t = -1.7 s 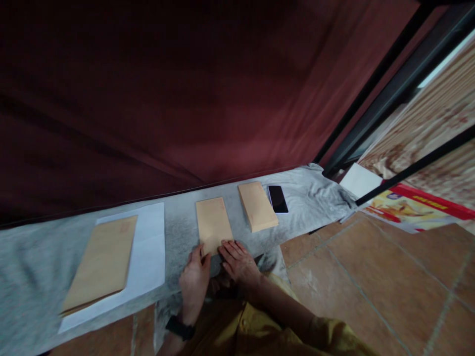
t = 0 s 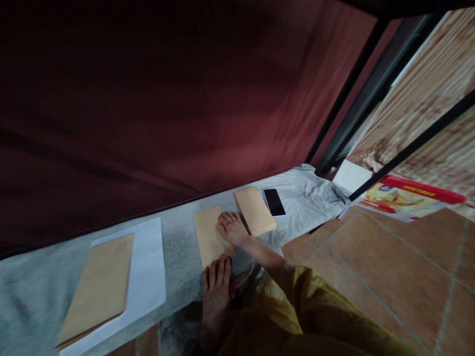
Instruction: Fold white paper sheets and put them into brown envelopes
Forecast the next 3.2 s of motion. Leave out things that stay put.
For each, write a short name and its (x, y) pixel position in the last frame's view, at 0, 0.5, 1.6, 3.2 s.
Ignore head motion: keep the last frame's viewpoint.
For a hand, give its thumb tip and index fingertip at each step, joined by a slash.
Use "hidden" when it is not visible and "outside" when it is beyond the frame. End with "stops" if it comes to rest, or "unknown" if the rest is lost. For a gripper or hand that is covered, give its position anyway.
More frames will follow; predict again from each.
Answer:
left hand: (229, 278)/(230, 260) (230, 278)/(231, 260) (232, 283)/(228, 263) (205, 271)/(202, 261)
right hand: (220, 226)/(218, 219) (230, 253)/(225, 242) (239, 270)/(231, 259) unknown

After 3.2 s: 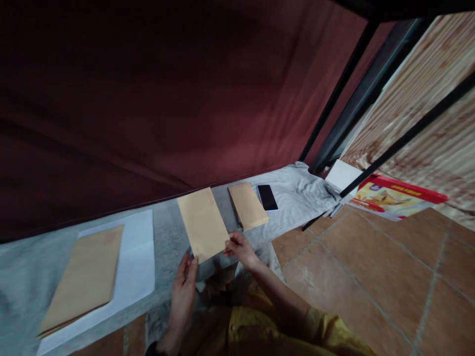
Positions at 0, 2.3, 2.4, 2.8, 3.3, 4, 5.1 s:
brown envelope: (203, 223) (227, 212) (231, 210) (244, 203) (249, 202) hidden (248, 205)
left hand: (195, 261)/(193, 253) (234, 245)/(232, 240) (238, 243)/(236, 239) (234, 236)/(231, 234) (224, 250)/(222, 247) (221, 253)/(221, 250) (237, 216)/(234, 208)

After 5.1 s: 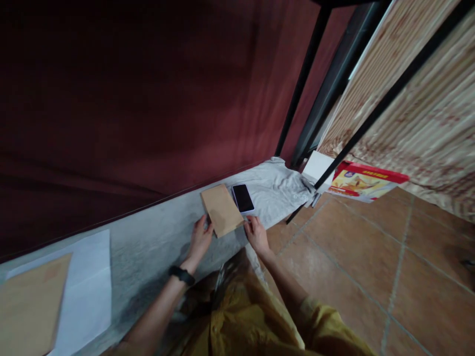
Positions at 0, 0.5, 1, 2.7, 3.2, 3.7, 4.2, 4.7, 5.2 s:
left hand: (211, 223)/(208, 214) (205, 192)/(207, 188) (209, 192)/(212, 190) (213, 219)/(210, 210) (216, 218)/(214, 209) (215, 219)/(210, 211) (221, 236)/(215, 221) (220, 236)/(216, 221) (188, 265)/(186, 248)
right hand: (247, 223)/(245, 219) (231, 240)/(234, 247) (231, 234)/(233, 244) unknown

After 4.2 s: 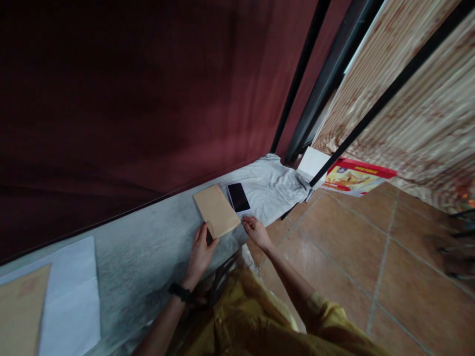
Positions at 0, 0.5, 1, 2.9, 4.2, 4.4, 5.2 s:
white paper sheet: (70, 302) (70, 302) (70, 302) hidden (160, 259) (156, 252) (160, 255)
loose pile of brown envelopes: (19, 316) (19, 316) (19, 316) outside outside stops
left hand: (216, 238)/(210, 223) (215, 238)/(211, 223) (183, 271)/(179, 253) outside (133, 289)/(123, 275) (158, 268)/(152, 253) (185, 281)/(181, 260)
right hand: (245, 223)/(241, 221) (242, 228)/(238, 220) (221, 256)/(208, 249) unknown

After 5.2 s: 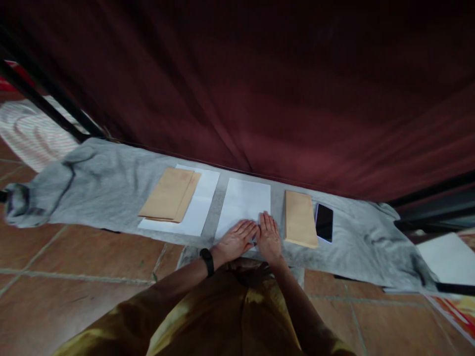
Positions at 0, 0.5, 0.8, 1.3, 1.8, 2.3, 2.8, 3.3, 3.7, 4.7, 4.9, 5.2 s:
white paper sheet: (244, 211) (244, 211) (244, 211) (244, 211) (244, 211) (245, 216) (245, 213) (266, 167) (243, 212) (239, 217) (240, 213) (241, 211)
left hand: (253, 246)/(258, 229) (252, 249)/(256, 233) (252, 248)/(255, 233) (251, 246)/(257, 232) (251, 246)/(256, 232) (237, 211)/(236, 202) (234, 193)/(230, 190) (233, 171)/(229, 171) (218, 222)/(228, 215) (221, 238)/(222, 238) (224, 227)/(221, 228) (228, 227)/(223, 229)
right hand: (259, 229)/(261, 215) (260, 224)/(261, 212) (248, 210)/(247, 201) (253, 191)/(252, 184) (238, 202)/(237, 193) (269, 202)/(269, 194) (268, 190)/(268, 192) (299, 182)/(297, 179) (273, 241)/(261, 226) (263, 246)/(258, 241) (264, 233)/(262, 234) (260, 233)/(257, 231)

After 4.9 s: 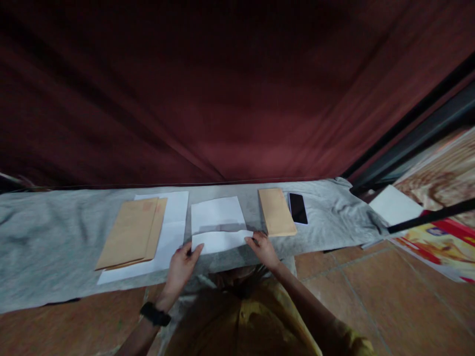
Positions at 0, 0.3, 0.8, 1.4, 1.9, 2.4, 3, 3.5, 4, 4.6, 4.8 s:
white paper sheet: (218, 227) (218, 226) (222, 230) (222, 225) (223, 224) (222, 221) stops
left hand: (203, 248)/(201, 250) (207, 247)/(203, 251) (207, 259)/(210, 255) (206, 230)/(200, 236) (206, 226)/(197, 229) (203, 220)/(198, 222) (203, 216)/(197, 221) (204, 215)/(198, 220) stops
right hand: (247, 239)/(245, 241) (242, 241)/(239, 239) (246, 248)/(244, 243) (245, 231)/(247, 228) (245, 225)/(249, 222) (244, 219)/(249, 217) (244, 215)/(250, 216) (244, 212)/(250, 216) (246, 215)/(252, 212) (224, 232)/(226, 220) (223, 233)/(226, 220)

